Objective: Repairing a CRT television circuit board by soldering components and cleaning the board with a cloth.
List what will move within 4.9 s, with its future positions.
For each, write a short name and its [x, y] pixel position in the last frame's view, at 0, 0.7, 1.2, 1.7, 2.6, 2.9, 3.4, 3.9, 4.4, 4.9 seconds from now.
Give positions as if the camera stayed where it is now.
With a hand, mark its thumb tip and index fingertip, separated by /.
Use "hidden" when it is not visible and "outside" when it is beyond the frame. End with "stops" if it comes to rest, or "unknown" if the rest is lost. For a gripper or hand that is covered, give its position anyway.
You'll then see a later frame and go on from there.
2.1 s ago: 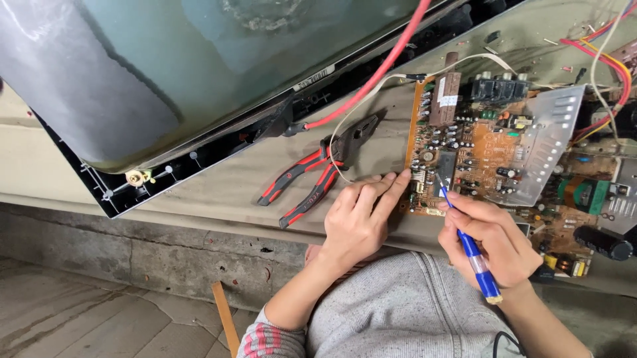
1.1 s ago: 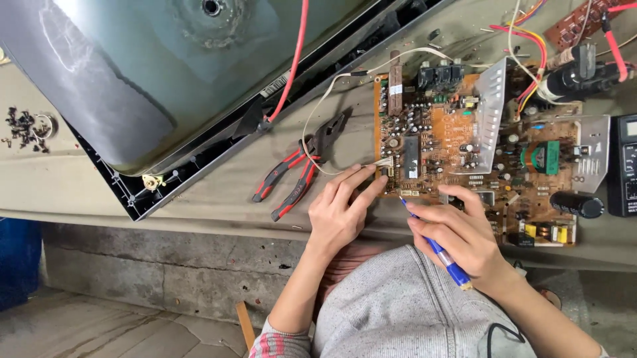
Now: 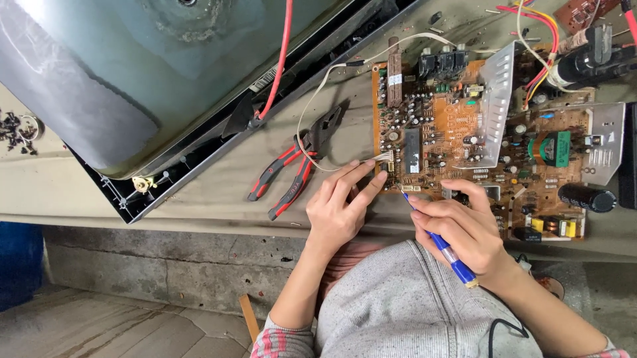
left hand: [358, 187]/[387, 174] [366, 186]/[390, 173] [402, 176]/[404, 173] [406, 176]/[410, 173] [407, 177]/[412, 179] [405, 175]/[408, 179] [399, 171]/[411, 170] [370, 162]/[383, 158] [371, 162]/[383, 159] [379, 163]/[388, 157]
right hand: [416, 211]/[417, 223] [422, 210]/[420, 219] [423, 212]/[421, 217] [435, 209]/[437, 207] [437, 207]/[444, 209] [437, 206]/[443, 208] [438, 204]/[446, 209] [430, 208]/[433, 217] [425, 206]/[429, 215] [429, 206]/[435, 215]

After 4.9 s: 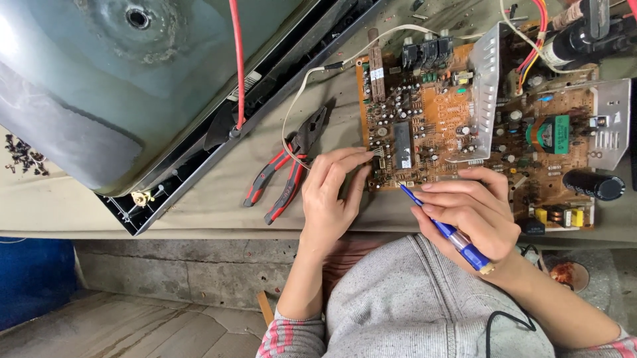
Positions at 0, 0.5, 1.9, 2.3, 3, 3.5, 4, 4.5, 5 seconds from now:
left hand: [364, 163]/[371, 156] [383, 194]/[371, 158] [354, 191]/[337, 175] [353, 191]/[336, 176] [357, 194]/[343, 173] [364, 195]/[351, 175] [359, 196]/[355, 178] [374, 185]/[363, 171] [368, 181]/[368, 170]
right hand: [416, 204]/[422, 214] [442, 217]/[438, 223] [382, 173]/[384, 175] [388, 175]/[387, 174] [439, 168]/[443, 163] [387, 202]/[392, 202] [442, 246]/[427, 220] [452, 259]/[431, 229] [488, 274]/[457, 235]

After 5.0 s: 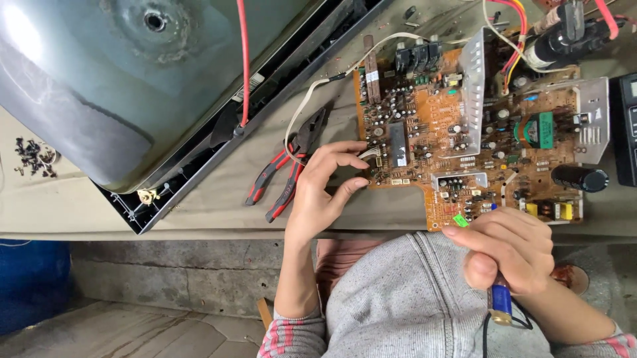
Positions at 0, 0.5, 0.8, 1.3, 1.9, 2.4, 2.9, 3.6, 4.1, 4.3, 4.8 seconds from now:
left hand: [366, 178]/[366, 167] [382, 178]/[369, 163] [382, 178]/[367, 166] [367, 175]/[363, 165] [371, 184]/[366, 170] [370, 185]/[362, 179] [372, 187]/[366, 178] [375, 189]/[373, 173] [373, 189]/[371, 169] [371, 189]/[367, 169] [369, 191]/[364, 171]
right hand: [479, 261]/[451, 228] [482, 264]/[448, 232] [482, 263]/[448, 231] [436, 258]/[423, 226] [397, 216]/[397, 219] [395, 214]/[396, 217] [394, 212]/[397, 218] [404, 209]/[409, 215] [396, 206]/[399, 209] [392, 206]/[395, 209] [389, 206]/[393, 210]

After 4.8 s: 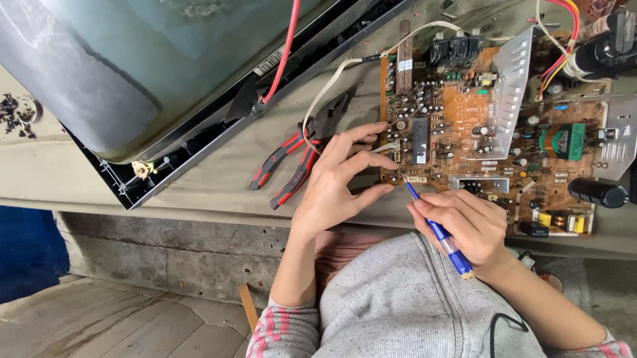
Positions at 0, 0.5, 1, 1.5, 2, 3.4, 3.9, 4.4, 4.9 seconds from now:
left hand: [393, 185]/[393, 163] [394, 184]/[395, 161] [381, 175]/[394, 142] [384, 184]/[372, 128] [378, 186]/[358, 121] [378, 188]/[355, 123] [376, 189]/[355, 123] [381, 191]/[356, 124] [380, 186]/[359, 127]
right hand: [414, 203]/[418, 207] [418, 203]/[421, 208] [429, 207]/[430, 207] [417, 179]/[423, 175] [398, 169]/[417, 165] [375, 167]/[393, 167] [390, 164]/[409, 163] [389, 163]/[406, 167] [399, 164]/[417, 162]

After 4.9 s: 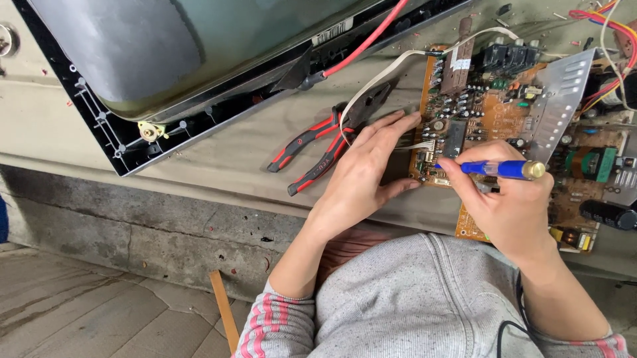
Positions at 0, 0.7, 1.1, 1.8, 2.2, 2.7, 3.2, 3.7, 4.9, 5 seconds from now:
left hand: [418, 183]/[415, 118] [421, 186]/[418, 117] [421, 186]/[418, 117] [428, 188]/[427, 121] [435, 187]/[437, 126] [409, 153]/[438, 127] [398, 150]/[429, 127] [387, 155]/[422, 131] [403, 192]/[425, 177] [404, 200]/[426, 181]
right hand: [443, 162]/[464, 162] [434, 166]/[454, 166] [431, 169]/[451, 170] [501, 214]/[515, 214] [459, 250]/[489, 239] [471, 231]/[482, 232] [456, 207]/[464, 208] [439, 202]/[463, 207] [449, 204]/[458, 218] [448, 204]/[457, 217]

